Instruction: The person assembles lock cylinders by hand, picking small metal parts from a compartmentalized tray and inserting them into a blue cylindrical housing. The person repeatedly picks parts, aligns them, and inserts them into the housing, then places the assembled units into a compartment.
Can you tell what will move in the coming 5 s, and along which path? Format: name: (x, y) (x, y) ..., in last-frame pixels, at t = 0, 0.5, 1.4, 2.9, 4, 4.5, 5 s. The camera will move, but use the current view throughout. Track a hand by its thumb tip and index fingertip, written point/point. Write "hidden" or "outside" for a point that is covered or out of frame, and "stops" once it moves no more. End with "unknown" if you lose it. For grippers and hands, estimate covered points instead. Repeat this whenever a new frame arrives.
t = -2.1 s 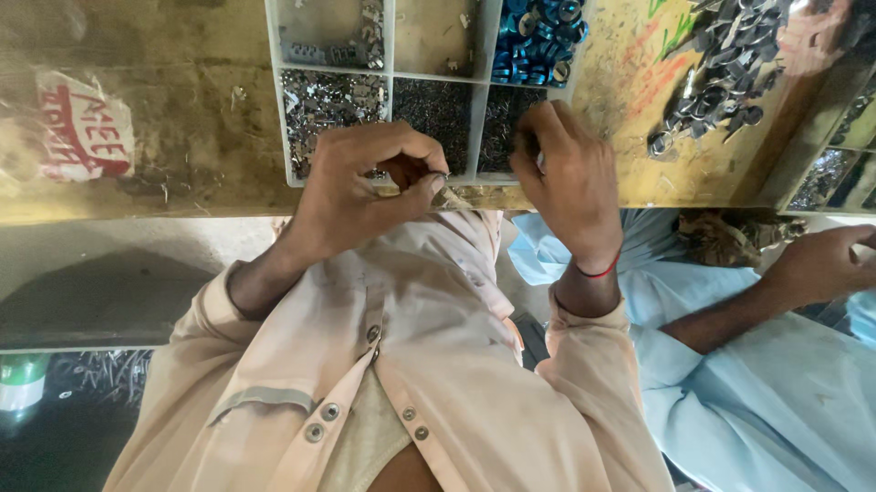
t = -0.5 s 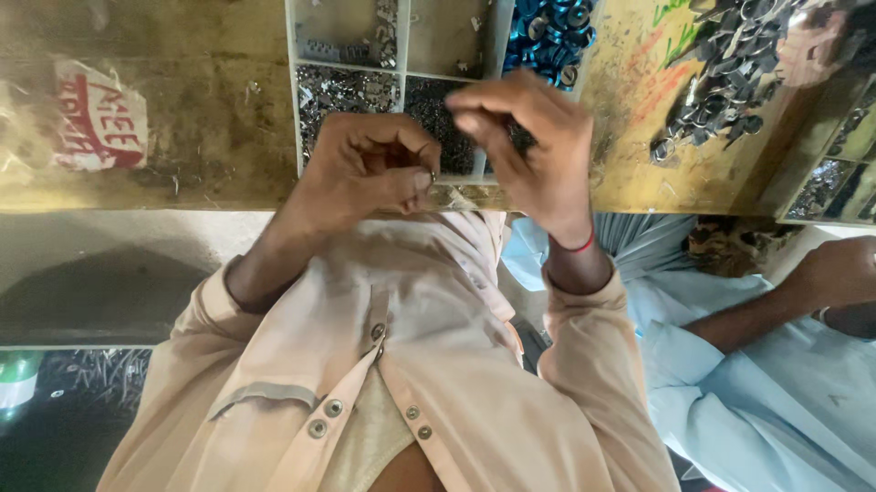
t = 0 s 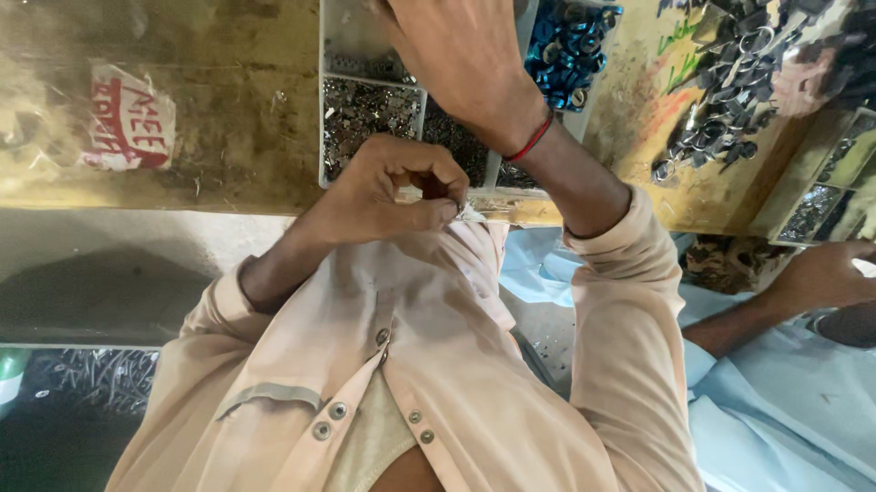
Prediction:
blue round lock cap: hidden hidden hidden (502, 157) (467, 195) (479, 183) (457, 185)
small metal lock insert: (458, 208) (464, 210) (461, 185) hidden hidden hidden hidden
left hand: (451, 214)/(455, 200) (456, 217)/(460, 205) (453, 184)/(446, 180) (456, 198)/(477, 179) (459, 195)/(474, 165) (465, 194)/(479, 169) (437, 192)/(458, 169)

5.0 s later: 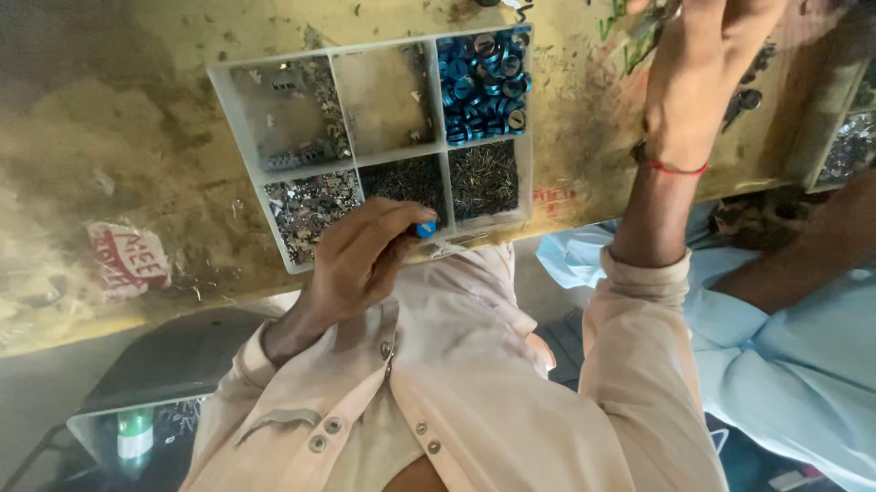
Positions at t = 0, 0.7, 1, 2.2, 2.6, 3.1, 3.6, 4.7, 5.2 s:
grey metal lock cylinder: hidden hidden hidden hidden (569, 97) (469, 213) (556, 68) stops
blue round lock cap: (426, 228) (437, 228) hidden hidden (577, 113) (483, 211) (553, 85) stops
black-headed keys on a ring: hidden (486, 227) (476, 244) (394, 293) (577, 156) (498, 216) (550, 108) stops
left hand: (413, 234)/(423, 212) (425, 226)/(434, 203) (431, 240)/(435, 215) (409, 275)/(399, 248) (419, 217)/(412, 169) (443, 220)/(451, 201) (338, 228)/(333, 216) (374, 211)/(378, 191) (410, 222)/(416, 210)
right hand: outside (480, 215)/(480, 188) (482, 237)/(442, 216) (422, 253)/(395, 231) (553, 141)/(584, 95) (506, 208)/(499, 164) (555, 129)/(557, 94) (412, 205)/(412, 192) (441, 222)/(439, 214)

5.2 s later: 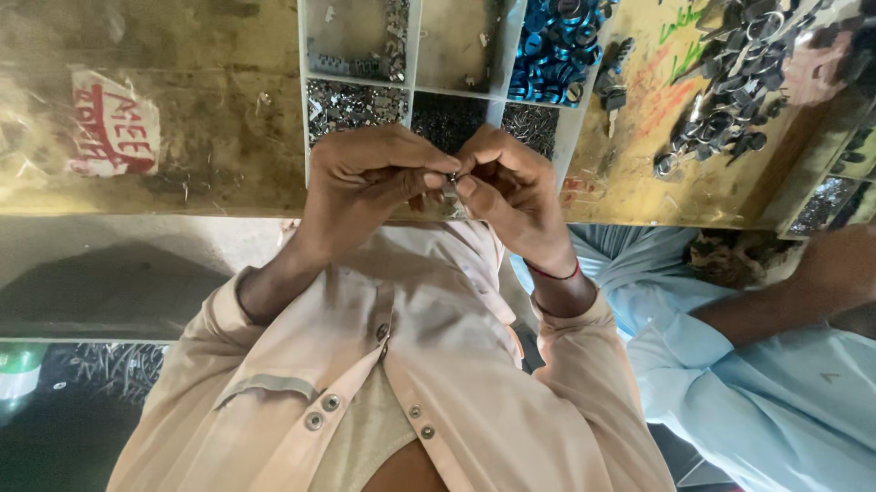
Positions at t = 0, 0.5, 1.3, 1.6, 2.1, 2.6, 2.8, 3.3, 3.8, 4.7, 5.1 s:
small metal lock insert: (452, 178) (451, 181) (455, 197) (457, 194) (449, 202) (441, 200) (468, 189) (474, 185) (472, 187) (438, 185) (445, 202)
left hand: (435, 174)/(448, 161) (432, 177)/(449, 159) (443, 194)/(455, 181) (442, 192)/(462, 173) (438, 205)/(442, 190) (430, 203)/(435, 189) (457, 191)/(461, 180) (460, 185)/(464, 175) (460, 184)/(459, 179) (430, 190)/(431, 184) (432, 199)/(437, 194)
right hand: (463, 184)/(462, 175) (458, 186)/(469, 172) (464, 203)/(463, 186) (465, 192)/(473, 179) (472, 199)/(476, 179) (522, 158)/(536, 155) (493, 191)/(513, 178) (478, 190)/(492, 183) (471, 197)/(497, 180) outside (458, 177)/(452, 136)

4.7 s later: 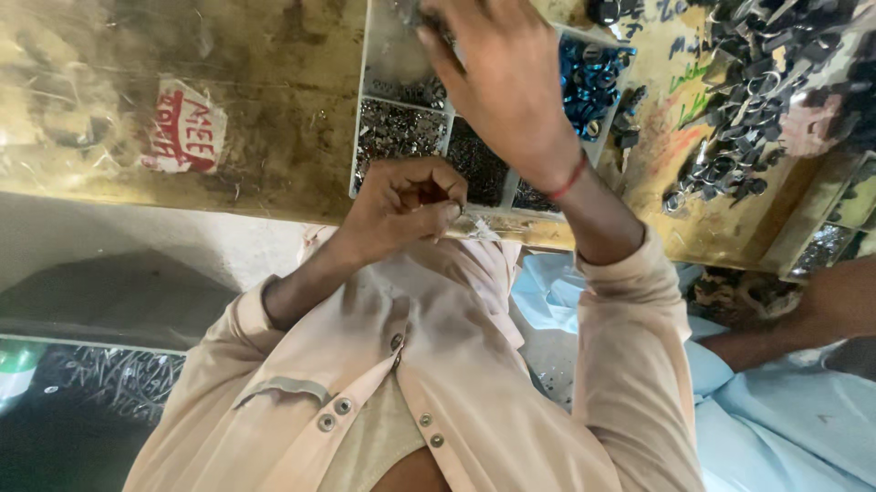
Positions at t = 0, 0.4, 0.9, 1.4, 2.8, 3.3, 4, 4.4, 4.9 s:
grey metal lock cylinder: hidden (488, 182) (492, 199) (495, 199) hidden hidden hidden hidden hidden
left hand: (453, 210)/(455, 205) (459, 216)/(462, 212) (468, 206)/(463, 197) (485, 198)/(473, 196) (485, 191)/(495, 180) (478, 192)/(485, 181) (481, 188)/(489, 177) (484, 190)/(491, 177) (462, 205)/(480, 192)
right hand: (424, 21)/outside (482, 199)/(480, 161) (490, 201)/(500, 175) (526, 202)/(505, 189) (577, 111)/(580, 98) (578, 113)/(577, 98) (572, 119)/(578, 106) (572, 113)/(572, 101) (587, 121)/(587, 114)

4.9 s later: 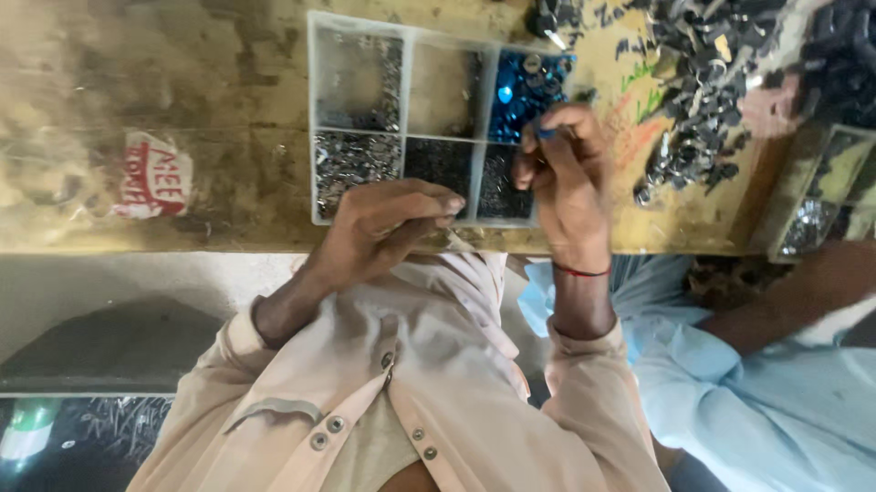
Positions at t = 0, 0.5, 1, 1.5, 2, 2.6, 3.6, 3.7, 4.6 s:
grey metal lock cylinder: (590, 98) (590, 98) (590, 98) (590, 98) (590, 98) (441, 175) hidden hidden hidden
blue round lock cap: (584, 113) (584, 113) (584, 113) (584, 113) (584, 113) (459, 174) hidden hidden hidden
blue round lock cap: (546, 134) (476, 211) (472, 200) (457, 222) (456, 220) (448, 212) hidden hidden hidden
black-headed keys on a ring: (583, 134) (583, 134) (583, 134) (583, 134) (583, 134) (482, 187) hidden hidden hidden
left hand: (435, 221)/(449, 206) (447, 231)/(457, 209) (442, 239)/(447, 215) (435, 241)/(431, 223) (443, 224)/(461, 200) (443, 222)/(442, 199) (376, 204)/(375, 193) (379, 200)/(370, 194) (413, 209)/(419, 190)
right hand: (548, 127)/(546, 120) (488, 218)/(479, 197) (482, 221)/(480, 190) (477, 224)/(480, 196) (590, 156)/(614, 131) (458, 210)/(514, 204) (439, 202)/(447, 192) (439, 201)/(447, 191) (457, 197)/(457, 189)

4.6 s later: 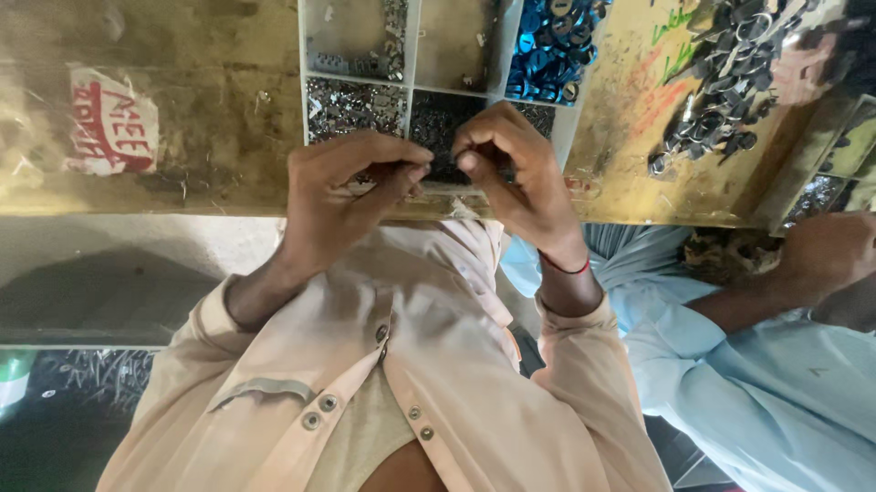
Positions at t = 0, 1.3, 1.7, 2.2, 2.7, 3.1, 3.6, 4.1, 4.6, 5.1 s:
small metal lock insert: (427, 165) (461, 164) (462, 165) (460, 170) (455, 172) (457, 180) (445, 178) (457, 196) (461, 204) (459, 205)
left hand: (413, 171)/(421, 150) (446, 167)/(455, 147) (446, 168)/(456, 147) (448, 172)/(457, 156) (441, 166)/(447, 155) (448, 188)/(449, 176) (431, 181)/(433, 171) (445, 197)/(449, 190) (448, 201)/(447, 189) (450, 210)/(452, 207)
right hand: (460, 158)/(461, 149) (477, 165)/(473, 160) (483, 168)/(466, 168) (470, 169)/(470, 162) (469, 172)/(471, 162) (466, 178)/(480, 140) (525, 165)/(527, 162) (455, 215)/(468, 199) (458, 218)/(473, 201) (458, 224)/(475, 191)

